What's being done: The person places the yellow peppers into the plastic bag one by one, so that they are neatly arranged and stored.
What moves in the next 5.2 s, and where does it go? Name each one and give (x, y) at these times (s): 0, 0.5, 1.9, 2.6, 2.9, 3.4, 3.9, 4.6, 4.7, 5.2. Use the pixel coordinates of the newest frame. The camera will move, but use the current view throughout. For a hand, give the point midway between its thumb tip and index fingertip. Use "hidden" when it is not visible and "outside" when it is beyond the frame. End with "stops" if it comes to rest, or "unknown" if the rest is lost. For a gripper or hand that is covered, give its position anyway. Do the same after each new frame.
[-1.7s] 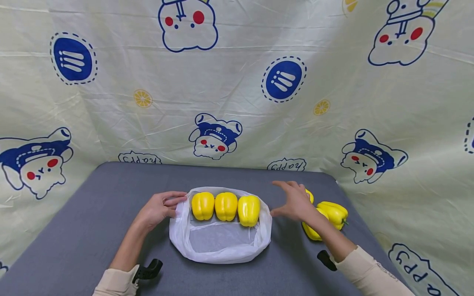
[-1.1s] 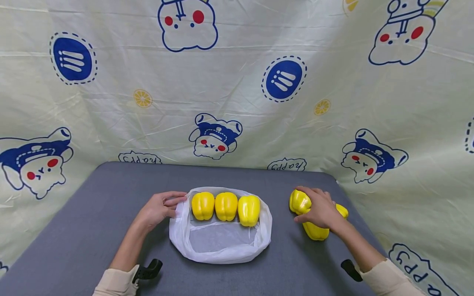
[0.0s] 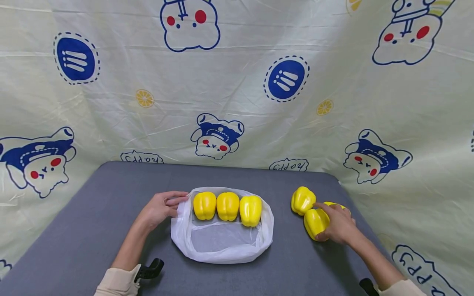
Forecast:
yellow bell pepper: (316, 224) (316, 224) (316, 222) (312, 214) (306, 209) (289, 200) (266, 196) (229, 203) (226, 206) (210, 221)
right hand: (321, 219) (322, 223) (320, 220) (315, 212) (309, 207) (292, 198) (270, 194) (234, 202) (230, 205) (214, 219)

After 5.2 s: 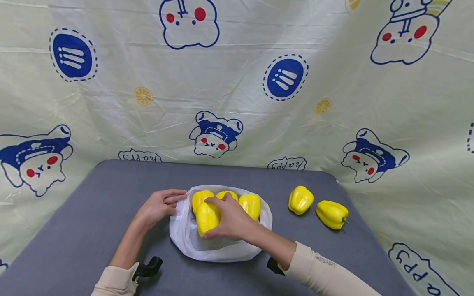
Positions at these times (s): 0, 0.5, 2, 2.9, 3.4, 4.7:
yellow bell pepper: (209, 220) (202, 228) (199, 232) stops
right hand: (213, 217) (206, 226) (204, 228) (208, 221) (227, 206) (294, 188)

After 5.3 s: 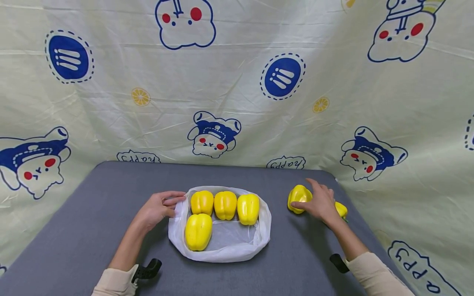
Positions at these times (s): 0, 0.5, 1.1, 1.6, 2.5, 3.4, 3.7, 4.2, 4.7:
yellow bell pepper: (299, 199) (299, 199) (298, 199) (298, 198) (296, 194) (280, 190) (269, 192) (249, 203) (233, 219)
right hand: (306, 190) (308, 194) (307, 196) (306, 196) (303, 192) (287, 188) (276, 190) (255, 201) (239, 217)

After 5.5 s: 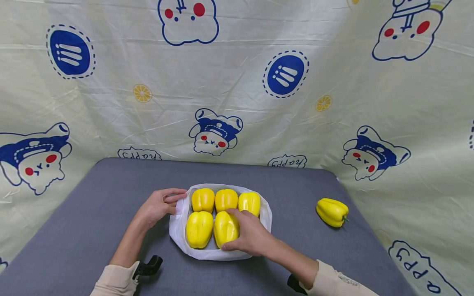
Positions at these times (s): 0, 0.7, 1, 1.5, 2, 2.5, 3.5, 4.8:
right hand: (233, 226) (230, 227) (230, 227) (231, 227) (231, 228) (231, 227) (264, 201) (327, 196)

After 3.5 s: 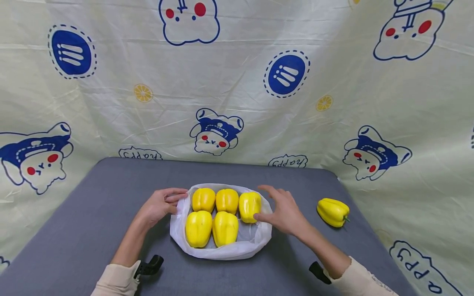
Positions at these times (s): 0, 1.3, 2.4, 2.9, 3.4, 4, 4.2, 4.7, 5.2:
right hand: (265, 201) (328, 196) (332, 207) (331, 209) (333, 207) (337, 207) stops

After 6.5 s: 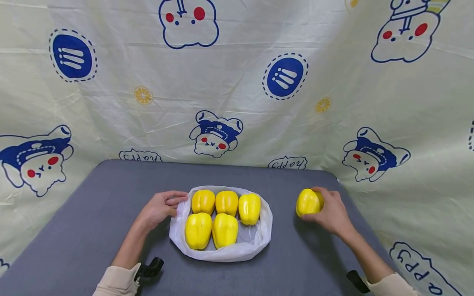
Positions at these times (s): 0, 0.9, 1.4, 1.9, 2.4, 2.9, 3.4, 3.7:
yellow bell pepper: (310, 204) (267, 211) (254, 220) (252, 228) (251, 235) stops
right hand: (313, 202) (273, 209) (260, 219) (257, 226) (256, 232) (254, 235) stops

